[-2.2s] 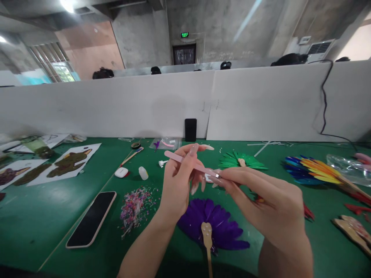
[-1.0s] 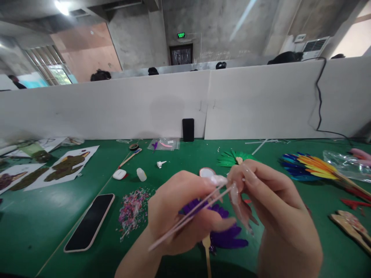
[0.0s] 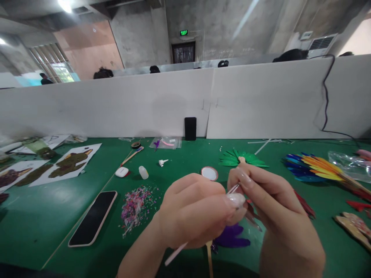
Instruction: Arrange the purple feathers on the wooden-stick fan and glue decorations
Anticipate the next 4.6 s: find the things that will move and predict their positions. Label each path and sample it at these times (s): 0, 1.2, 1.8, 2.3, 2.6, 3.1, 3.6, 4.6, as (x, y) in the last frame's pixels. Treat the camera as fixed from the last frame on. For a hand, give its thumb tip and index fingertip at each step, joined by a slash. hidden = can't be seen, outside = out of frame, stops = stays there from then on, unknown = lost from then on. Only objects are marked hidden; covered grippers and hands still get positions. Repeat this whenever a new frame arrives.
pink tweezers: (203, 224) (213, 228) (202, 222) (198, 209) (196, 203) (192, 198) (195, 202) (197, 190)
left hand: (230, 215)/(257, 203) (241, 223)/(266, 206) (238, 221)/(257, 197) unknown
right hand: (237, 176)/(251, 212) (242, 181)/(252, 204) (245, 182)/(256, 207) (242, 185)/(251, 208) (240, 183)/(248, 207) (246, 185)/(254, 212) (239, 183)/(248, 213) (237, 185)/(252, 213)

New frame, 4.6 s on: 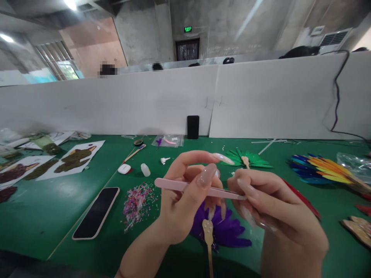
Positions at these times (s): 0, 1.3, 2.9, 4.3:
pink tweezers: (199, 189) (206, 186) (240, 202) (199, 212)
left hand: (204, 173)/(217, 161) (210, 163)/(219, 156) (247, 236)/(258, 217) (221, 199)/(234, 178)
right hand: (241, 185)/(256, 214) (247, 187)/(254, 214) (237, 176)/(243, 204) (234, 178)/(236, 191)

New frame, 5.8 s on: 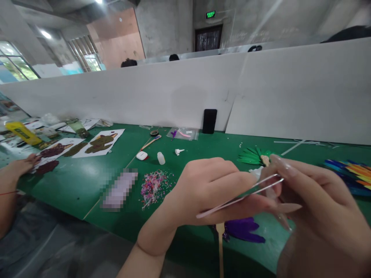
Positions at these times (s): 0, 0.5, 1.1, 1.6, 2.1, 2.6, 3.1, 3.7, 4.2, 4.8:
pink tweezers: (241, 198) (229, 200) (229, 206) (232, 219) (233, 220) (234, 221) (235, 222) (240, 223) (227, 224) (240, 224)
left hand: (270, 208)/(251, 193) (264, 204)/(244, 197) (283, 216)/(245, 199) (297, 236)/(247, 209) (290, 223)/(247, 207) (276, 213)/(246, 209) (280, 218)/(249, 211) (271, 208)/(248, 208) (267, 211)/(248, 207) (287, 221)/(251, 210)
right hand: (273, 166)/(268, 194) (270, 163)/(268, 201) (269, 168)/(277, 198) (277, 171)/(282, 207) (271, 173)/(276, 208) (272, 174)/(258, 190) (273, 173)/(266, 199) (273, 170)/(275, 206) (285, 172)/(284, 211) (281, 175)/(278, 208)

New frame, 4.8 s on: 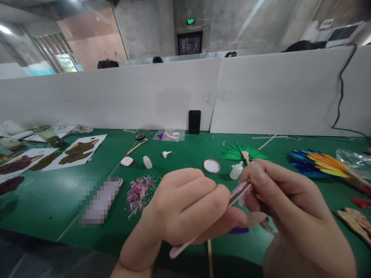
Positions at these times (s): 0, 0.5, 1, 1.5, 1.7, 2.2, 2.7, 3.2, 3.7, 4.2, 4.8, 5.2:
pink tweezers: (213, 219) (214, 218) (224, 221) (219, 219) (220, 219) (227, 217) (204, 225) (221, 220) (222, 222) (221, 223) (222, 207) (227, 190)
left hand: (249, 210)/(225, 204) (246, 207)/(226, 204) (246, 204)/(234, 203) (246, 207)/(235, 205) (244, 203)/(236, 201) (245, 203)/(240, 202) (236, 220)/(227, 208) (266, 224)/(234, 211) (261, 226)/(235, 213) (254, 217)/(232, 212) (253, 206)/(243, 217) (237, 175)/(230, 211)
right hand: (247, 168)/(247, 199) (248, 168)/(248, 197) (250, 169)/(255, 200) (251, 165)/(257, 201) (249, 163)/(250, 197) (255, 157)/(262, 200) (275, 163)/(271, 201) (261, 167)/(263, 210) (258, 171)/(265, 211) (264, 171)/(256, 191) (270, 166)/(282, 216) (271, 176)/(285, 233)

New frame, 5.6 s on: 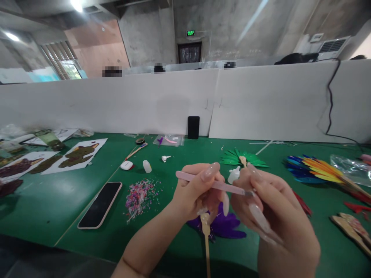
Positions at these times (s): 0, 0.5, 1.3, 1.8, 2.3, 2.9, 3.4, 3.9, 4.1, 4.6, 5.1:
pink tweezers: (213, 184) (216, 175) (259, 249) (246, 259) (219, 273) (196, 274) (177, 275) (160, 276) (152, 268) (100, 226) (110, 214)
left hand: (213, 167)/(210, 199) (222, 160)/(223, 187) (273, 236)/(268, 253) (257, 253)/(235, 229) (230, 261)/outside unknown
right hand: (247, 174)/(251, 215) (254, 166)/(241, 170) (311, 259)/(296, 269) (319, 277)/outside (290, 252)/(279, 267) (146, 199)/(144, 203) (147, 188)/(146, 190) (160, 188)/(165, 200) (178, 200)/(183, 206) (186, 206)/(186, 223) (183, 211)/(184, 226)

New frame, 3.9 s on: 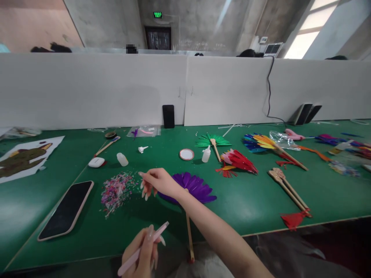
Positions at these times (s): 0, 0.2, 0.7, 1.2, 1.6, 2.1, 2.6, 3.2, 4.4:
pink tweezers: (144, 248) (136, 244) (68, 229) (80, 215) (102, 206) (109, 205) (102, 203) stops
left hand: (154, 228)/(157, 243) (142, 223)/(148, 234) (64, 217)/(82, 226) (80, 205)/(88, 223) (104, 197)/(109, 209) (113, 195)/(121, 201) (102, 195)/(110, 206) (104, 194)/(108, 207) (101, 196)/(106, 206)
right hand: (137, 174)/(144, 186) (156, 181)/(162, 187) (165, 185)/(166, 200) (162, 190)/(165, 203) (161, 192)/(166, 204) (160, 195)/(166, 206) (160, 195)/(167, 207) (160, 197)/(166, 207) (157, 213)/(167, 215)

